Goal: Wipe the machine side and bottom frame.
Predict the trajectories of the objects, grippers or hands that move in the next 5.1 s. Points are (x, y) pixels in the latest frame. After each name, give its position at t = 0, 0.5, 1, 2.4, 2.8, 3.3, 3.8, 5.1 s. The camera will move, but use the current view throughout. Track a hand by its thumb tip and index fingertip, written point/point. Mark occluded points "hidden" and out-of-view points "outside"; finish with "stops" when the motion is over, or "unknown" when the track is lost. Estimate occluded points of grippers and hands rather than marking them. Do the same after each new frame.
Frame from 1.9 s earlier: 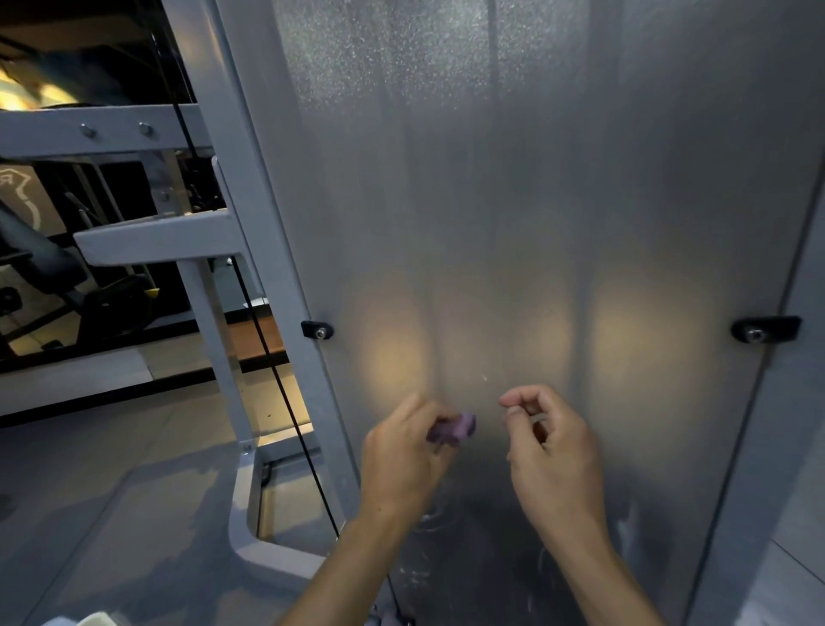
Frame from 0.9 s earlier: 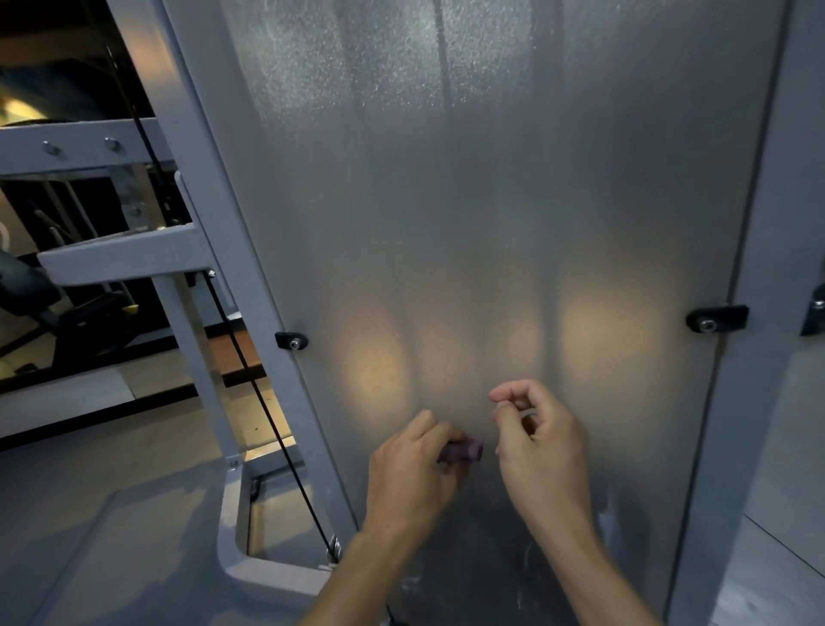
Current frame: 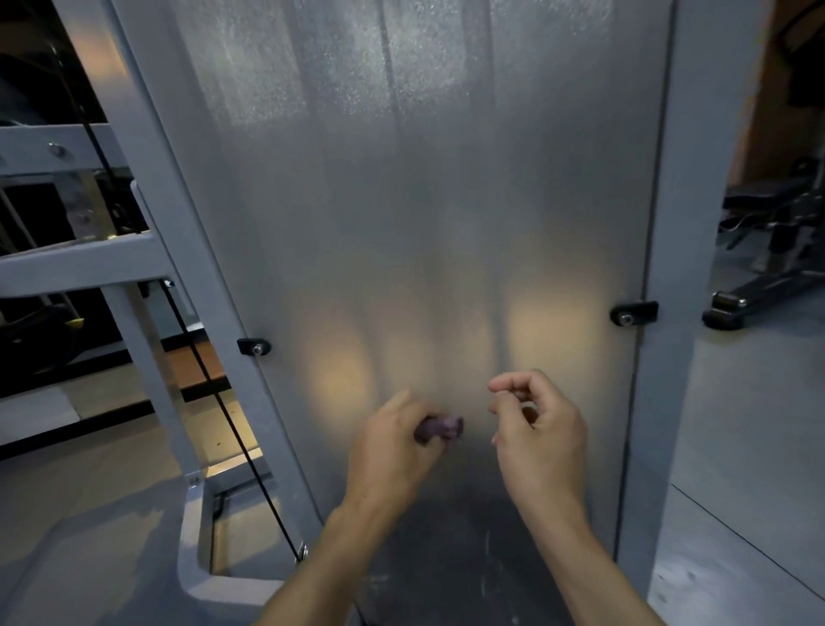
small purple cloth: (440, 427) (473, 425) (479, 364) (544, 451) (581, 356) (600, 375) (617, 445) (581, 471)
left hand: (450, 427)/(445, 424) (483, 423)/(476, 422) (488, 368)/(488, 361) (537, 453)/(557, 445) (583, 352)/(584, 353) (598, 377)/(609, 370) (610, 448)/(609, 446) (581, 451)/(587, 437)
right hand: (503, 398)/(491, 393) (557, 407)/(544, 399) (596, 410)/(579, 402) (630, 393)/(617, 383) (651, 393)/(636, 383) (665, 395)/(654, 382) (661, 394)/(651, 378) (607, 447)/(588, 457)

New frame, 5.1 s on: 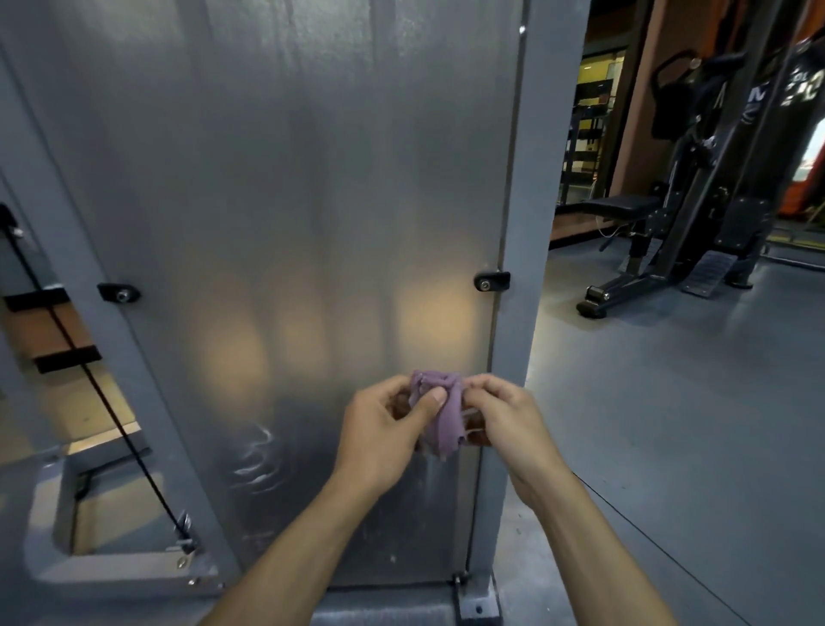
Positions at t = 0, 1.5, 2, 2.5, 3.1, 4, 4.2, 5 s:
small purple cloth: (440, 410) (452, 390) (437, 407) (471, 351) (454, 350) (459, 363) (456, 392) (447, 448)
left hand: (440, 393)/(446, 381) (444, 414)/(444, 415) (434, 400)/(429, 400) (407, 370)/(409, 365) (387, 367)/(395, 362) (372, 377)/(378, 369) (374, 385)/(380, 377) (375, 390)/(382, 378)
right hand: (464, 392)/(446, 399) (446, 387)/(446, 387) (433, 413)/(432, 403) (468, 362)/(471, 350) (450, 361)/(457, 353) (461, 374)/(466, 375) (452, 405)/(461, 401) (453, 467)/(458, 459)

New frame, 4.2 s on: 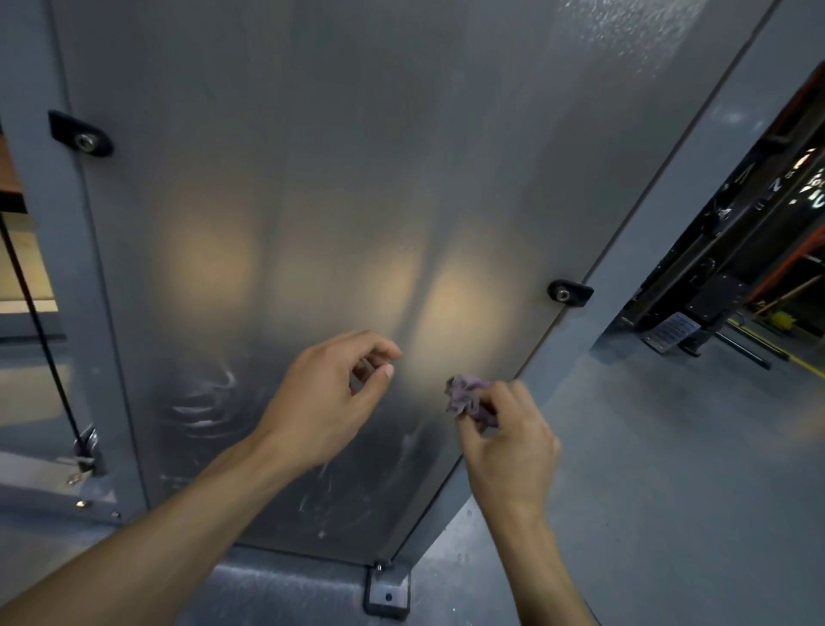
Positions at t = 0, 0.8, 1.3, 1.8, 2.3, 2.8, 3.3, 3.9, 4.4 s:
small purple cloth: (469, 399) (430, 451) (468, 407) (442, 444) (429, 460) (428, 424) (431, 395) (400, 427) (374, 443)
left hand: (385, 367)/(397, 361) (382, 372)/(396, 361) (384, 373)/(396, 362) (385, 373)/(396, 360) (385, 373)/(398, 360) (382, 374)/(395, 362) (382, 367)/(394, 358) (345, 351)/(358, 344) (309, 347)/(324, 338)
right hand: (458, 411)/(474, 412) (430, 472)/(442, 468) (466, 417)/(478, 419) (449, 453)/(456, 458) (436, 477)/(445, 474) (428, 441)/(439, 437) (435, 403)/(441, 401) (403, 434)/(409, 433) (382, 452)/(388, 452)

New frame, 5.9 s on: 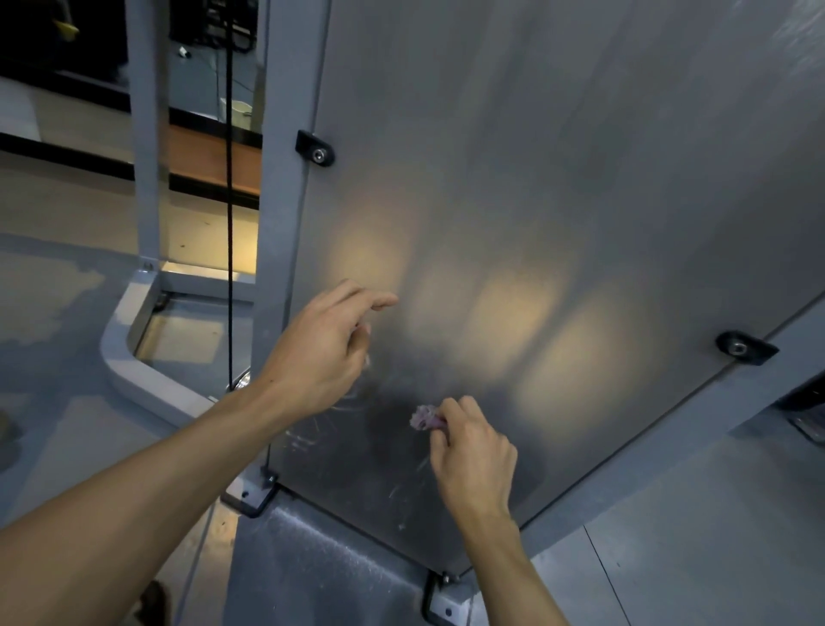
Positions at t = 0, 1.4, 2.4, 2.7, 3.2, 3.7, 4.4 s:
small purple cloth: (428, 418) (426, 361) (393, 340) (358, 390) (352, 360) (360, 322) (333, 326)
left hand: (361, 322)/(394, 297) (338, 314)/(380, 291) (280, 299)/(325, 262) (265, 301)/(310, 262) (275, 294)/(310, 264) (275, 285)/(308, 258) (264, 288)/(301, 263)
right hand: (435, 438)/(445, 430) (431, 368)/(435, 356) (406, 357)/(410, 348) (368, 404)/(373, 397) (364, 376)/(361, 365) (375, 332)/(376, 318) (344, 336)/(343, 323)

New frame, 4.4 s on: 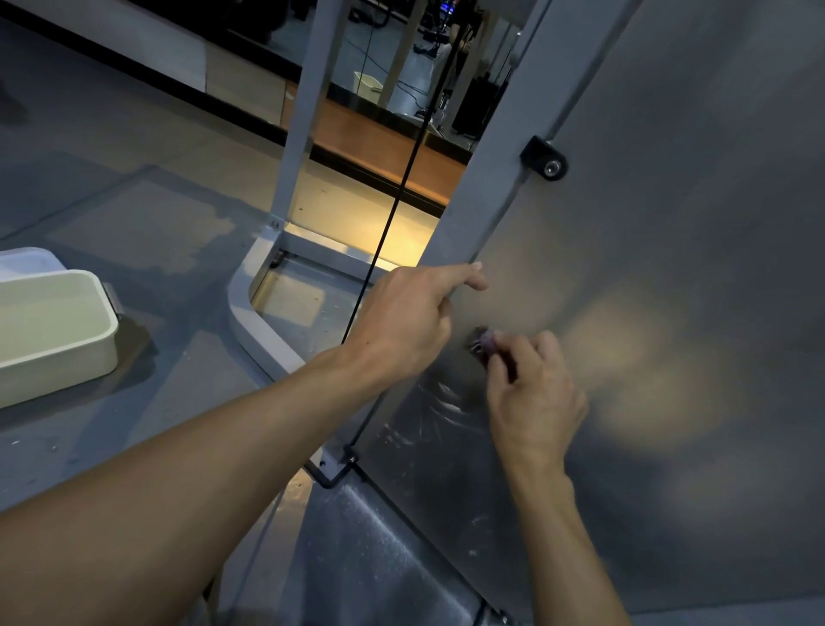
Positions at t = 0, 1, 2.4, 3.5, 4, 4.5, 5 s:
small purple cloth: (486, 346) (432, 368) (446, 316) (493, 288) (437, 347) (466, 320) (412, 373)
left hand: (436, 294)/(479, 276) (417, 299)/(465, 278) (394, 251)/(437, 234) (327, 311)/(376, 314) (265, 357)/(319, 357) (335, 382)/(356, 376) (334, 434)/(365, 404)
right hand: (495, 360)/(499, 346) (443, 385)/(447, 379) (455, 319)/(462, 318) (485, 282)/(527, 289) (459, 361)/(464, 354) (468, 319)/(502, 320) (450, 391)/(438, 377)

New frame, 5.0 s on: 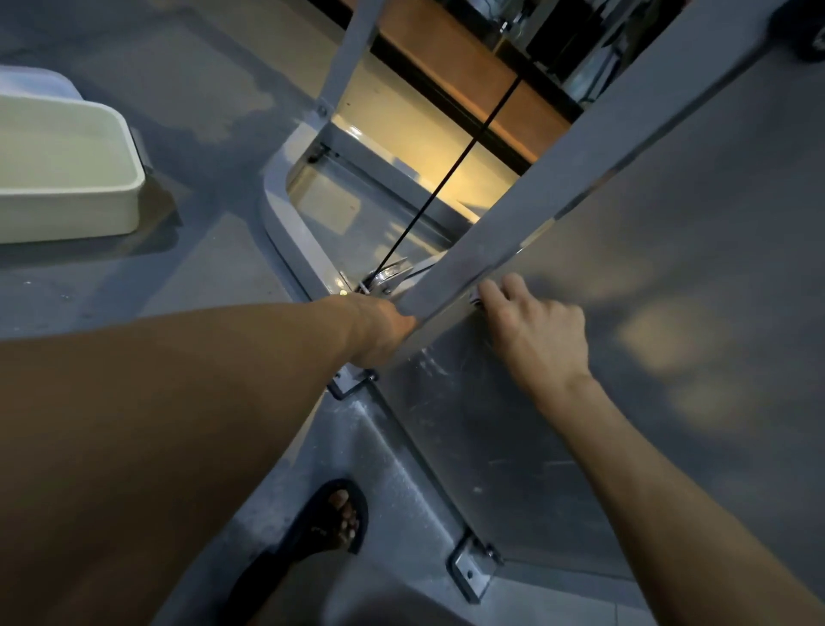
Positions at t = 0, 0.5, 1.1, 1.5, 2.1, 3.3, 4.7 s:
small purple cloth: (477, 299) (517, 248) (524, 253) (529, 256) (440, 351) (470, 343) (462, 359)
left hand: (377, 346)/(412, 323) (385, 358)/(440, 321) (377, 379)/(410, 346) (377, 360)/(438, 320) (386, 368)/(440, 320) stops
right hand: (515, 329)/(508, 311) (529, 253)/(548, 245) (451, 358)/(442, 342) (538, 259)/(563, 266) (471, 362)/(463, 362) (493, 369)/(487, 352) (488, 376)/(481, 366)

